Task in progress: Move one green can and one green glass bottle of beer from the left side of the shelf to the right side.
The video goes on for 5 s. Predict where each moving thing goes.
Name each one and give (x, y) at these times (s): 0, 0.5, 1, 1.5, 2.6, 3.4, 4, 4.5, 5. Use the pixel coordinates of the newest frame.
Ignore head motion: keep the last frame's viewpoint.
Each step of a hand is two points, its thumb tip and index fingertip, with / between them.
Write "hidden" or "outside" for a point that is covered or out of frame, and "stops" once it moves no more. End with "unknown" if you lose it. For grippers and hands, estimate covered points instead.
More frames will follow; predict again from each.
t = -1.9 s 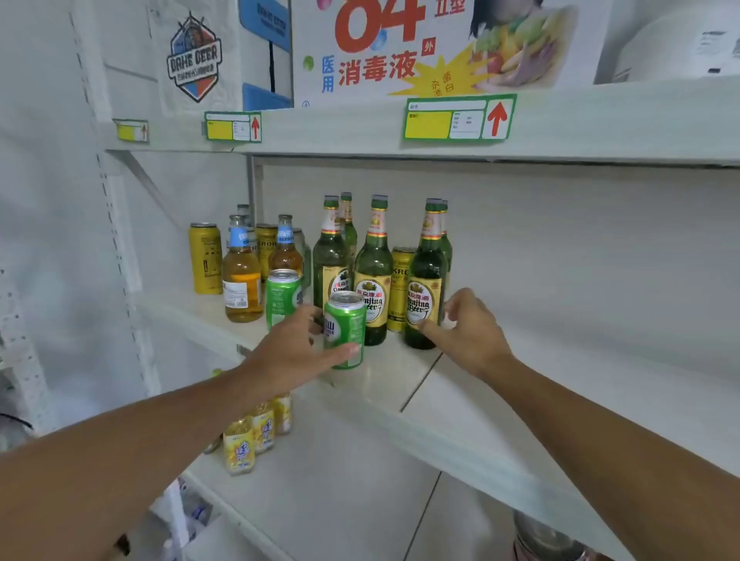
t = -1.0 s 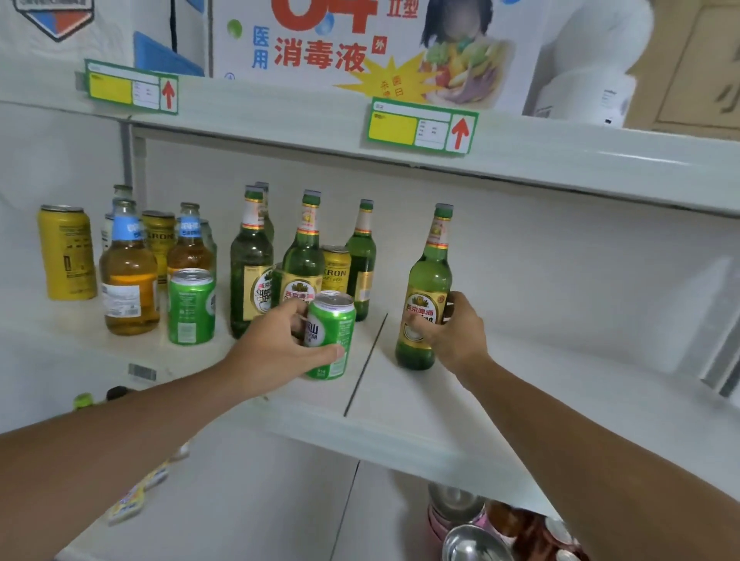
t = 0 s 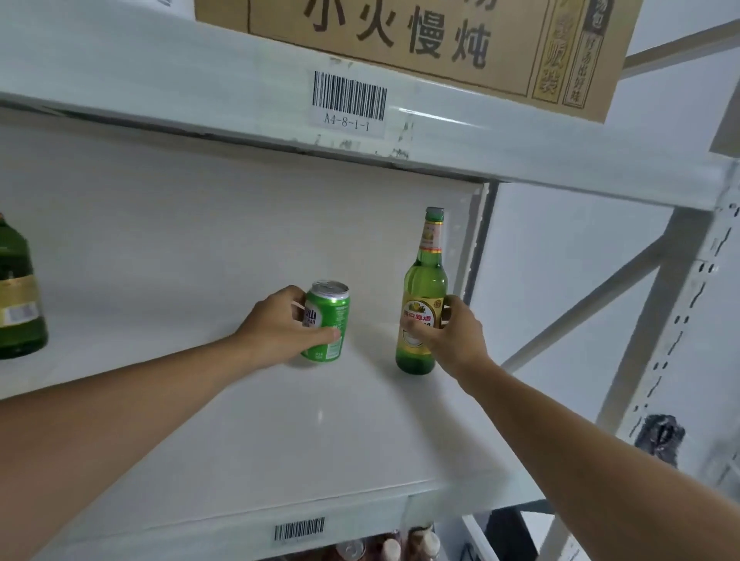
green beer can: (326, 320) (364, 318) (376, 312) (378, 301) stops
green glass beer bottle: (423, 300) (452, 297) (440, 285) stops
green glass beer bottle: outside outside outside outside outside outside outside outside (34, 331)
left hand: (337, 336)/(315, 314) (379, 327)/(357, 309) (389, 323)/(369, 304) (381, 324)/(350, 292) (160, 450)/(142, 416) unknown
right hand: (403, 320)/(428, 305) (434, 311)/(455, 299) (427, 303)/(443, 289) (436, 317)/(457, 303) (313, 418)/(312, 383) outside outside outside outside/(79, 327)

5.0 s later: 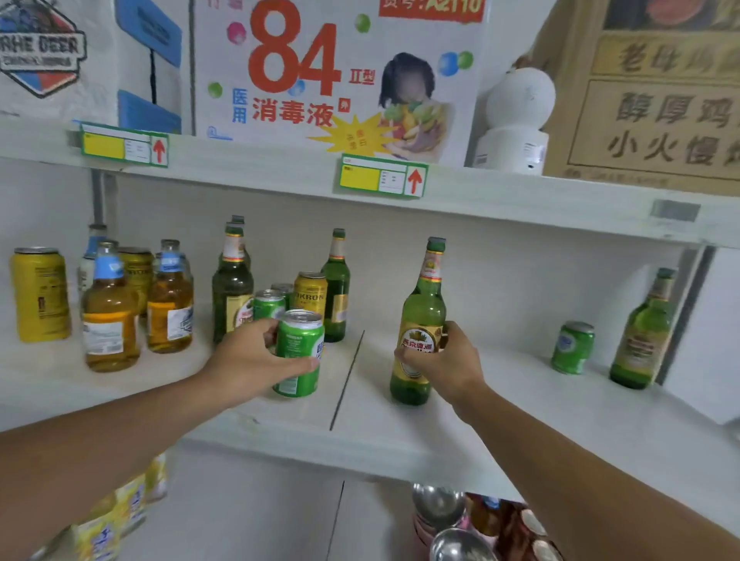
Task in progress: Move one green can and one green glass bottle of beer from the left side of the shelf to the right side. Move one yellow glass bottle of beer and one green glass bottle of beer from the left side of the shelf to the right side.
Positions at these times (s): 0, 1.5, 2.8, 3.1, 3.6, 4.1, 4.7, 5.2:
green beer can: (298, 353) (597, 375) (597, 365) stops
green glass beer bottle: (420, 330) (711, 363) (702, 351) (698, 358) stops
left hand: (316, 362)/(303, 338) (634, 386)/(613, 370) (622, 392)/(585, 370) (589, 377)/(555, 349) (575, 397)/(543, 367) (436, 438)/(395, 400) (126, 465)/(108, 418) (130, 390)/(112, 359)
right hand: (396, 352)/(424, 331) (680, 381)/(708, 366) (678, 381)/(696, 374) (694, 392)/(711, 391) (646, 418)/(634, 397) (535, 438)/(511, 402) (271, 427)/(284, 387) (244, 356)/(263, 338)

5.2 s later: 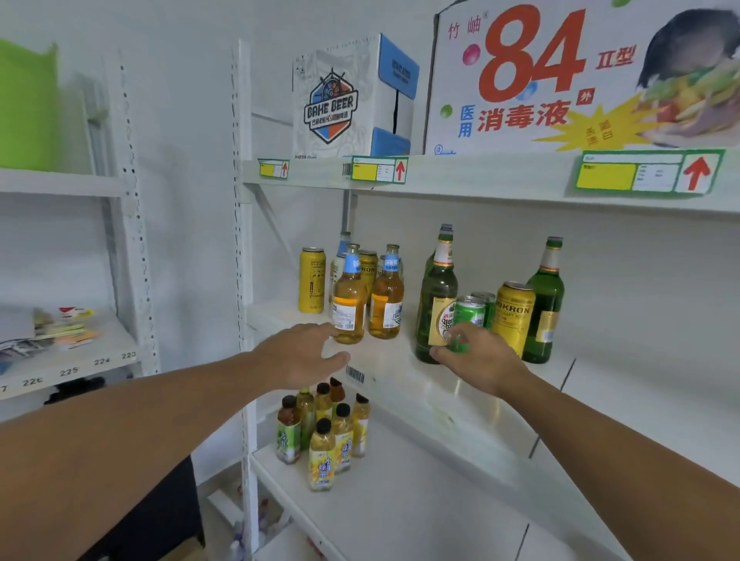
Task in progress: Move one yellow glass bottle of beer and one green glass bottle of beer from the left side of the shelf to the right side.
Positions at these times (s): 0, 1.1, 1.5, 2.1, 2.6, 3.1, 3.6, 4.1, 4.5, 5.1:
yellow glass beer bottle: (349, 300) (358, 303) (413, 312) (674, 403) outside outside outside outside outside outside
green glass beer bottle: (437, 304) (446, 308) (515, 327) outside outside outside outside outside outside outside
left hand: (350, 352)/(340, 327) (368, 315)/(356, 304) (429, 328)/(417, 313) outside/(688, 410) outside outside outside outside outside outside
right hand: (432, 347)/(449, 335) (418, 313)/(448, 307) (486, 337)/(519, 333) outside outside outside outside outside outside outside

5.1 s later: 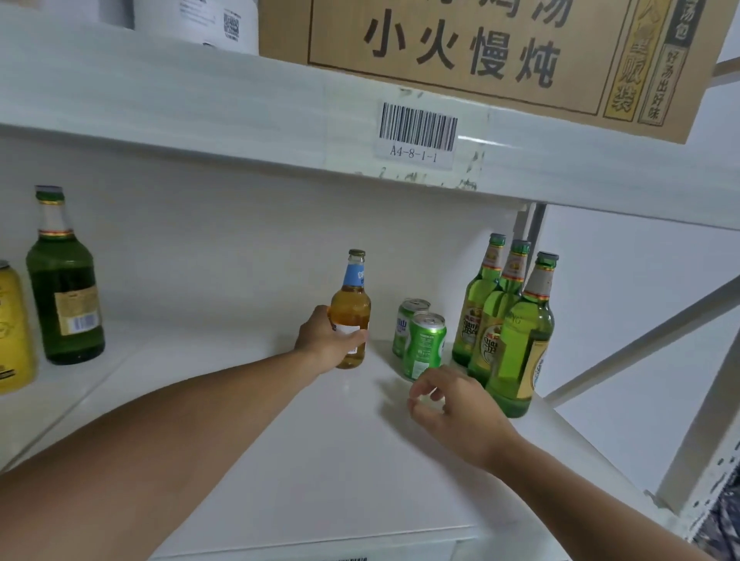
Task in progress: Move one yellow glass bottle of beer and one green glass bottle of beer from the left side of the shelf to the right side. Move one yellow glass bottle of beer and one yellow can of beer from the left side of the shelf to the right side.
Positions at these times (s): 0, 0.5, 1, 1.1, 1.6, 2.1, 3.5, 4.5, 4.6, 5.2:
yellow glass beer bottle: outside outside outside outside outside outside outside outside outside (86, 383)
tall yellow beer can: (12, 327) (12, 327) (12, 327) (12, 327) (12, 327) (12, 327) (4, 329) (56, 351) (71, 358) (347, 410)
left hand: (368, 331)/(344, 321) (372, 338)/(344, 318) (244, 376)/(224, 347) (180, 401)/(156, 366) outside unknown
right hand: (411, 404)/(410, 399) (402, 399)/(400, 392) (350, 399)/(348, 369) (315, 404)/(313, 374) outside outside outside outside/(45, 327) outside/(59, 337) (298, 426)/(348, 393)

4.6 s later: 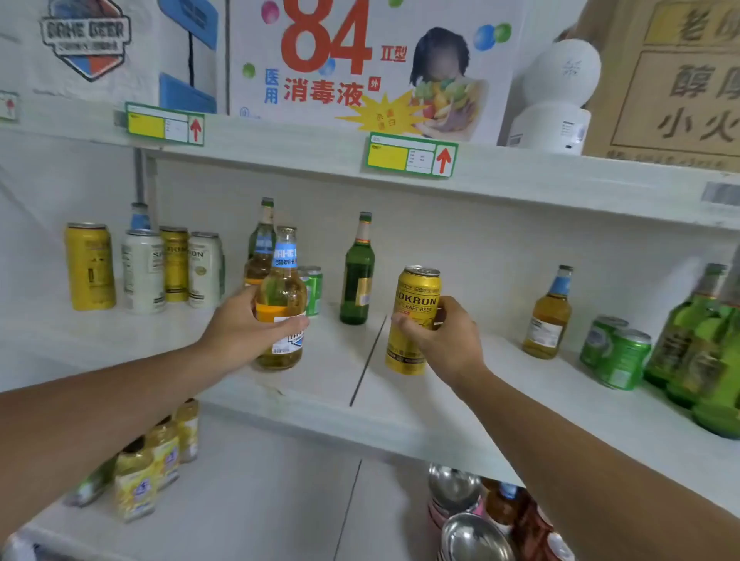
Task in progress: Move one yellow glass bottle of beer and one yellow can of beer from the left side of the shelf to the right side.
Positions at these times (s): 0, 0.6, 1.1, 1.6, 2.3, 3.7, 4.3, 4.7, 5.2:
yellow glass beer bottle: (281, 307) (435, 333) (560, 360) (578, 353) (574, 338) (590, 336) stops
tall yellow beer can: (413, 320) (611, 385) (728, 407) (699, 389) (681, 376) (521, 342) (509, 323) (500, 317) (505, 317)
left hand: (307, 322)/(291, 301) (483, 362)/(456, 336) (633, 394)/(591, 362) (631, 375)/(591, 349) (617, 356)/(579, 338) (412, 336)/(395, 319) (398, 326)/(391, 311) (393, 325)/(384, 312) (390, 331)/(381, 315)
right hand: (398, 314)/(419, 306) (612, 382)/(634, 373) outside (715, 383)/(724, 370) (697, 369)/(705, 355) (518, 339)/(530, 331) (498, 315)/(514, 311) (494, 310)/(506, 307) (499, 330)/(515, 319)

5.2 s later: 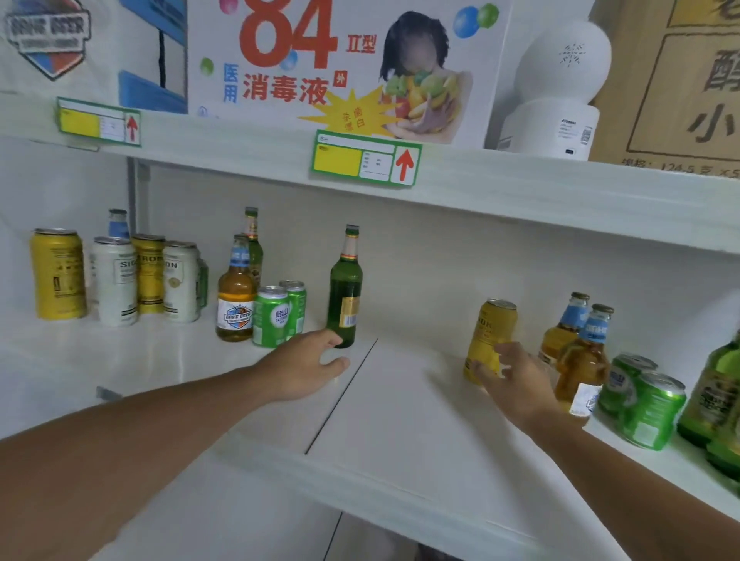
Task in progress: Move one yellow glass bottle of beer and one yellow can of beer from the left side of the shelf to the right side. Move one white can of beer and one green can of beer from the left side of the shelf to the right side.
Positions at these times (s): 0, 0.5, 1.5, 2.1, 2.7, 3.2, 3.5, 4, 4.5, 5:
tall white beer can: (114, 281) (114, 281) (114, 281) (114, 281) (97, 291) (104, 296) (119, 300) (166, 321) (365, 369) (509, 392)
green beer can: (272, 317) (272, 317) (272, 317) (272, 317) (260, 324) (262, 326) (269, 320) (298, 354) (533, 453) (709, 466)
left hand: (347, 359)/(342, 339) (201, 399)/(194, 374) outside (78, 359)/(77, 343) (111, 300)/(69, 282) (126, 306)/(102, 296) (141, 315)/(123, 296) (181, 339)/(171, 317) (387, 411)/(373, 371) (557, 433)/(522, 395)
right hand: (473, 361)/(494, 347) (384, 390)/(390, 373) (173, 424)/(208, 388) (245, 339)/(274, 322) (245, 327)/(275, 309) (247, 328)/(269, 309) (252, 318)/(277, 302) (278, 351)/(311, 333) (512, 446)/(552, 428) (688, 456)/(725, 447)

